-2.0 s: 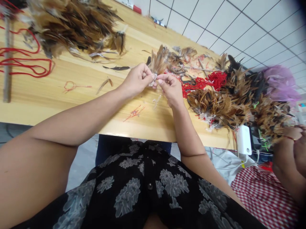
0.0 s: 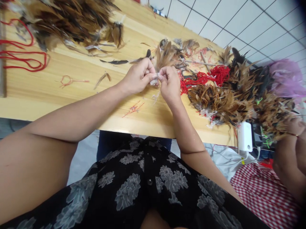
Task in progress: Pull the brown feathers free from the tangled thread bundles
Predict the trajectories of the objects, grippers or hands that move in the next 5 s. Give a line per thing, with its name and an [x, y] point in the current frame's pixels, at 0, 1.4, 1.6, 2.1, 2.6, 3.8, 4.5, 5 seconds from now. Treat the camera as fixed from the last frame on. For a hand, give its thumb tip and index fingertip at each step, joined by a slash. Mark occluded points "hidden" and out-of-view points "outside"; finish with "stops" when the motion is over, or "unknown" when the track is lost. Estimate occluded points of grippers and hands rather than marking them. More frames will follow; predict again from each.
brown feather bundle with white tie: [164, 60] [155, 73] [155, 73] [156, 79] [155, 76] [166, 65] [156, 67] [157, 66]
left hand: [164, 73]/[150, 74] [152, 69]/[143, 70] [156, 66]/[142, 69] [159, 69]/[144, 73] [154, 73]/[144, 73] [156, 79]/[153, 73] [144, 46]/[134, 49] [155, 59]/[143, 64]
right hand: [153, 72]/[156, 77] [156, 77]/[158, 83] [156, 83]/[155, 82] [159, 85]/[153, 85] [162, 83]/[155, 84] [150, 68]/[158, 81] [145, 76]/[156, 87] [142, 71]/[155, 87]

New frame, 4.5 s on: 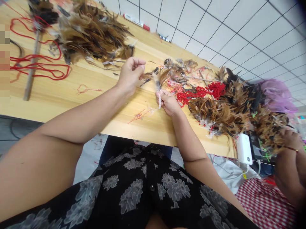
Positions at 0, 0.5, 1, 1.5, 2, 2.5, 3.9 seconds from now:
brown feather bundle with white tie: [161, 81] [162, 81] [164, 79] [157, 82] [161, 78] [232, 72] hidden
left hand: [151, 64]/[142, 66] [160, 75]/[150, 78] [140, 62]/[135, 63] [164, 92]/[160, 85] [158, 78]/[153, 73] [141, 75]/[142, 67] [150, 70]/[139, 67]
right hand: [150, 88]/[159, 97] [148, 84]/[158, 97] [156, 87]/[159, 97] [156, 88]/[157, 93] [161, 87]/[158, 88] [220, 85]/[210, 94] [179, 104]/[176, 106]

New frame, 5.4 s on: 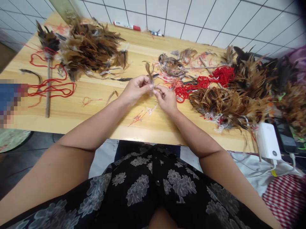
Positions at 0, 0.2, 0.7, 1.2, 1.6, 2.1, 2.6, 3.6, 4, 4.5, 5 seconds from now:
small tuft of loose brown feathers: [150, 76] [153, 75] [168, 72] [167, 73] [161, 76] [156, 78] [167, 73] [168, 70] [164, 72] [160, 75] [160, 74]
left hand: [158, 87]/[147, 86] [158, 84]/[148, 85] [152, 93]/[149, 92] [154, 84]/[146, 88] [160, 82]/[149, 84] [160, 87]/[149, 89] [154, 90]/[149, 87] [149, 81]/[152, 81] [152, 82]/[155, 83] [154, 84]/[157, 84] [157, 87]/[156, 87]
right hand: [151, 91]/[150, 89] [152, 89]/[152, 93] [161, 80]/[161, 89] [159, 80]/[159, 89] [153, 84]/[156, 92] [147, 88]/[155, 95] [158, 80]/[160, 89] [161, 79]/[163, 86] [156, 83]/[158, 88] [149, 86]/[158, 93] [157, 88]/[157, 91]

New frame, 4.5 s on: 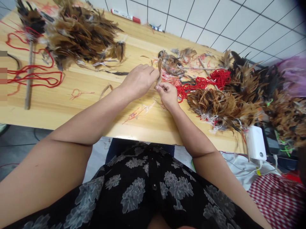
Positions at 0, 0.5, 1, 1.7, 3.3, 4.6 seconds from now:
small tuft of loose brown feathers: [159, 72] [159, 71] [157, 71] [179, 67] [185, 67] [178, 66]
left hand: [153, 80]/[155, 81] [155, 84]/[154, 85] [163, 85]/[154, 83] [161, 70]/[163, 68] [164, 67]/[160, 63] [180, 80]/[171, 76]
right hand: [147, 83]/[155, 90] [155, 85]/[155, 88] [152, 85]/[152, 88] [170, 76]/[169, 83] [175, 72]/[171, 84] [167, 77]/[167, 83]

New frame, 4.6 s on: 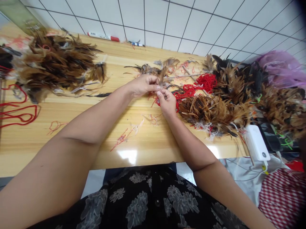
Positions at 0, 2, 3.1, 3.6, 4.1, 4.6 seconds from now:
small tuft of loose brown feathers: [162, 78] [167, 75] [168, 75] [145, 86] stops
tangled clump of feathers and thread: [151, 71] [148, 75] [111, 96] [119, 95] [114, 96] [111, 97]
left hand: [166, 92]/[157, 89] [152, 77]/[150, 70] [109, 81]/[101, 74] [119, 97]/[112, 96] [107, 98]/[105, 94] [111, 96]/[103, 95]
right hand: [153, 90]/[154, 94] [156, 82]/[157, 91] [162, 86]/[162, 90] [140, 98]/[144, 105] stops

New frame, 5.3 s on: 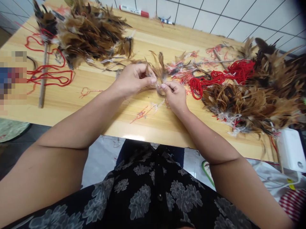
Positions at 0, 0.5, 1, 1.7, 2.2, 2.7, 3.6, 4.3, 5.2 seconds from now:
small tuft of loose brown feathers: [160, 70] [159, 69] [163, 67] [170, 66] [162, 68] [163, 68] [167, 68] stops
left hand: [163, 81]/[151, 81] [166, 81]/[152, 80] [164, 83]/[158, 79] [170, 75]/[155, 72] [171, 77]/[151, 77] [169, 83]/[158, 82] [151, 73]/[148, 71] [135, 89]/[136, 90] [131, 87]/[132, 91]

